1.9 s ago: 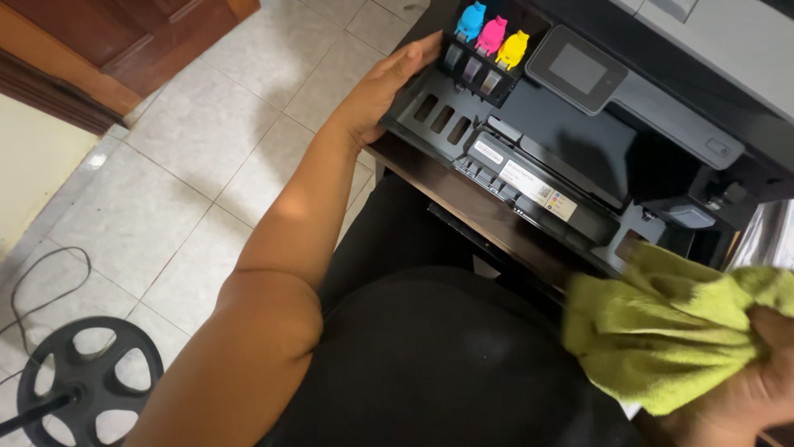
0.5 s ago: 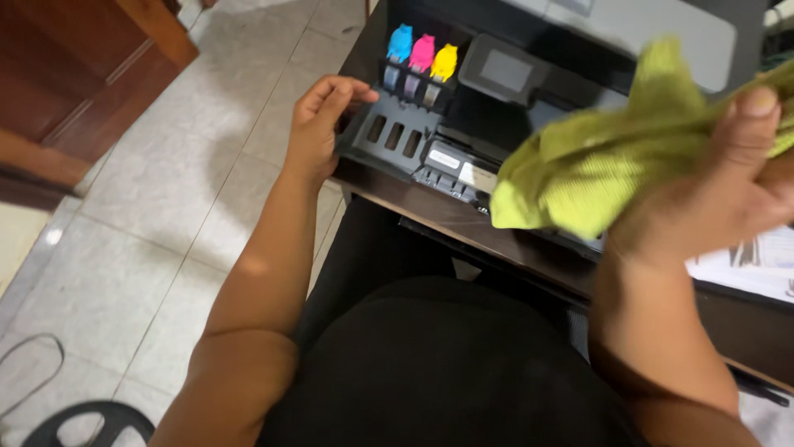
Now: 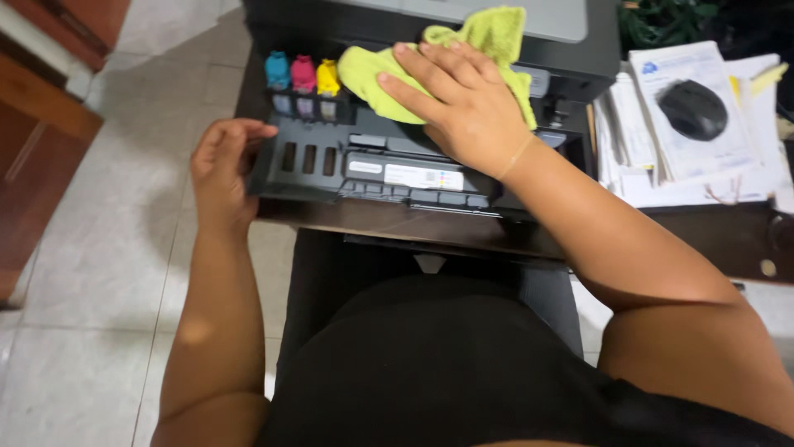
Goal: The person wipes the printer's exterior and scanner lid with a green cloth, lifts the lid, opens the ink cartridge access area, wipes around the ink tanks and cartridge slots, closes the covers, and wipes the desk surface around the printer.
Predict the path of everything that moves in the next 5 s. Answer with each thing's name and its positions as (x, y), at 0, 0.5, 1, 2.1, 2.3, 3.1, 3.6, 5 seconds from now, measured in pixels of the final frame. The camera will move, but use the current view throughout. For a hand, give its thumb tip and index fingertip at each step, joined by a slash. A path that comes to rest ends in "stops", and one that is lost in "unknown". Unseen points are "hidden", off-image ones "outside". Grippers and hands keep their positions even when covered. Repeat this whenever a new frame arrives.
green cloth: (440, 68) (566, 151) (571, 289) (544, 227) (543, 225) (542, 223) (675, 101) outside
printer's dark gray front cover: (409, 180) (409, 180) (410, 193) (435, 126) (435, 121) (437, 127) stops
left hand: (234, 127)/(251, 127) (221, 144)/(228, 132) (298, 209)/(242, 137) (271, 102)/(257, 69) (270, 98)/(260, 67) (275, 101)/(267, 70) (285, 98)/(271, 68) (296, 103)/(271, 75)
right hand: (429, 110)/(387, 78) (609, 145)/(592, 105) (549, 261)/(569, 236) (592, 154)/(568, 153) (594, 149)/(572, 145) (599, 154)/(586, 155) (661, 107)/(718, 76) outside

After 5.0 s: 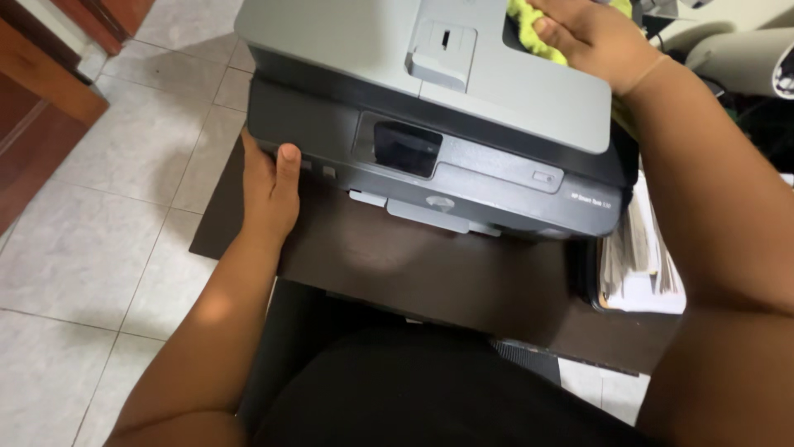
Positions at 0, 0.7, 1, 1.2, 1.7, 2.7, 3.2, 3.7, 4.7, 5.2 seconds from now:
green cloth: (546, 35) (571, 61) (631, 106) (630, 166) (541, 211) (244, 94) hidden hidden (495, 121) (582, 94)
left hand: (290, 149)/(272, 109) (281, 162)/(264, 117) (283, 153)/(271, 111) (288, 152)/(269, 108) (286, 140)/(257, 107) (228, 140)/(234, 99) (286, 142)/(268, 103) (295, 139)/(272, 100) (289, 142)/(273, 108) (289, 142)/(275, 106)
right hand: (541, 27)/(536, 16) (557, 99)/(541, 90) (606, 133)/(597, 111) (609, 162)/(605, 144) (464, 202)/(465, 167) outside/(253, 11) unknown

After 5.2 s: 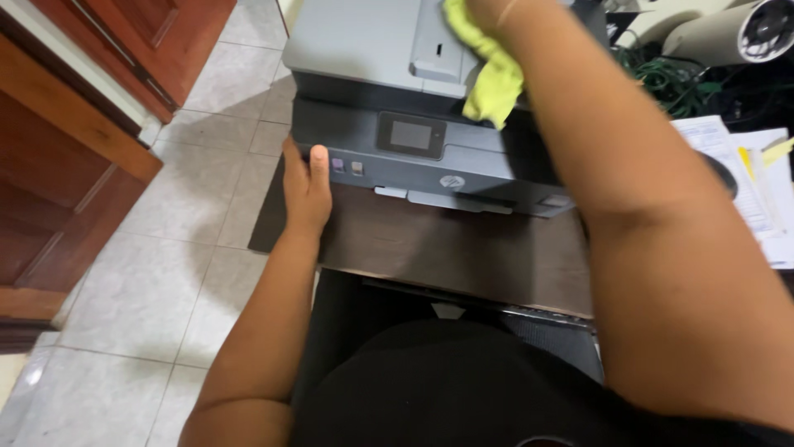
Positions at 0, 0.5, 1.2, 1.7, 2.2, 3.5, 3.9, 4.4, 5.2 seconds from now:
green cloth: (545, 79) (600, 56) (572, 95) (597, 151) (539, 169) (621, 247) (542, 243) (530, 235) (328, 206)
gray HP printer: (440, 99) (440, 99) (440, 99) (440, 99) (440, 99) (451, 146) (448, 151) (450, 157) (467, 164)
left hand: (318, 148)/(303, 124) (319, 143)/(302, 117) (319, 153)/(305, 130) (309, 150)/(294, 127) (311, 145)/(297, 123) (358, 186)/(298, 132) (352, 181)/(276, 137) (344, 152)/(297, 125) (258, 217)/(248, 183)

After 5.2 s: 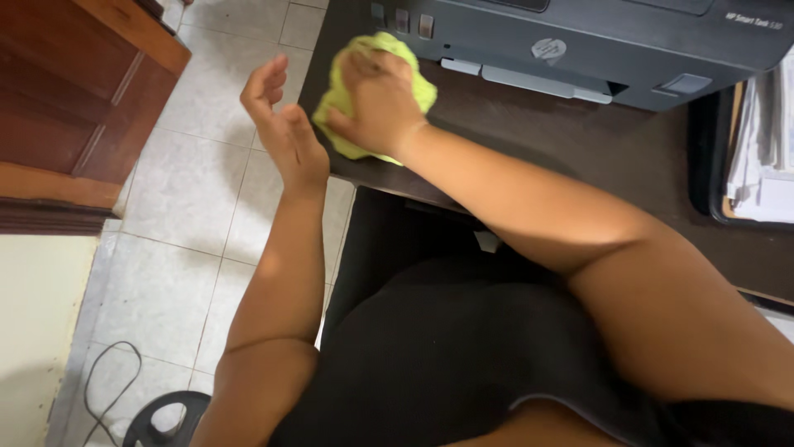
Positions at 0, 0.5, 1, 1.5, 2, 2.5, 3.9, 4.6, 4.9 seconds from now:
green cloth: (372, 97) (353, 137) (638, 199) (578, 147) (513, 127) (396, 99) (692, 173) outside outside
left hand: (286, 114)/(273, 65) (264, 129)/(251, 76) (331, 87)/(308, 65) (340, 91)/(319, 72) (316, 97)/(323, 73) (309, 116)/(325, 90) (355, 105)/(323, 72) (373, 107)/(346, 84) (373, 120)/(348, 89)
right hand: (332, 116)/(348, 57) (356, 186)/(318, 157) (593, 223)/(628, 173) (517, 145)/(578, 98) (461, 134)/(500, 75) (352, 125)/(363, 56) (645, 178)/(681, 129) outside outside

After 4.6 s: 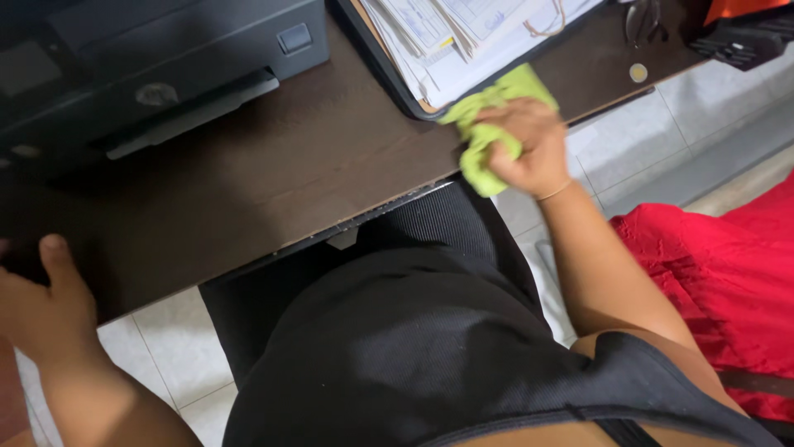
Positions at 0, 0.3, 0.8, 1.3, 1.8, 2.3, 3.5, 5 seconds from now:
green cloth: (499, 124) (522, 105) (497, 87) (557, 84) stops
thin-framed eyeglasses: (644, 22) (644, 22) (644, 22) hidden hidden hidden outside outside
left hand: (55, 258)/(14, 257) (68, 266)/(15, 261) (62, 273)/(11, 266) (58, 263)/(16, 263) (45, 257)/(13, 260) (49, 257)/(20, 261) unknown
right hand: (490, 142)/(480, 128) (520, 96)/(513, 81) (498, 74)/(491, 58) outside outside outside (627, 7)/(654, 4) outside

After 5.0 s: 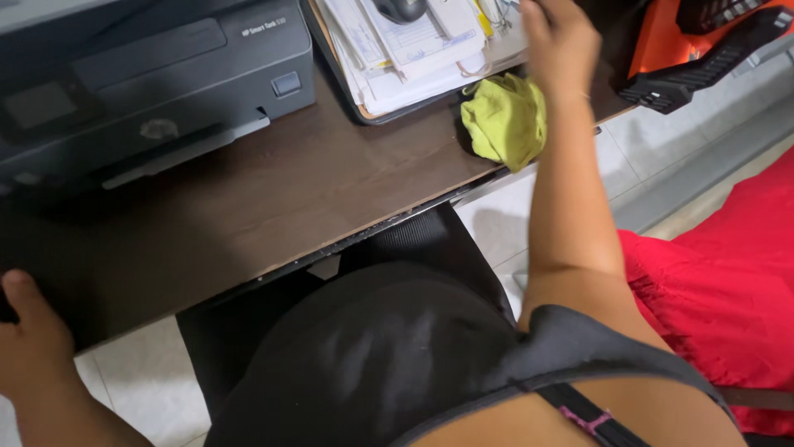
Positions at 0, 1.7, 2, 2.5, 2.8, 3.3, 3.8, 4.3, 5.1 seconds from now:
green cloth: (505, 119) (505, 119) (542, 92) (556, 35) (557, 51) (445, 135) (462, 132) (430, 132) (112, 239)
left hand: (24, 292)/(10, 300) (19, 304)/(21, 322) (35, 309)/(44, 315) unknown
right hand: (532, 14)/(543, 5) (541, 63)/(546, 59) (518, 125)/(535, 103) (561, 15)/(562, 20) (573, 74)/(554, 47) (459, 160)/(441, 137) (477, 156)/(472, 130) (411, 165)/(425, 135) (78, 271)/(47, 244)

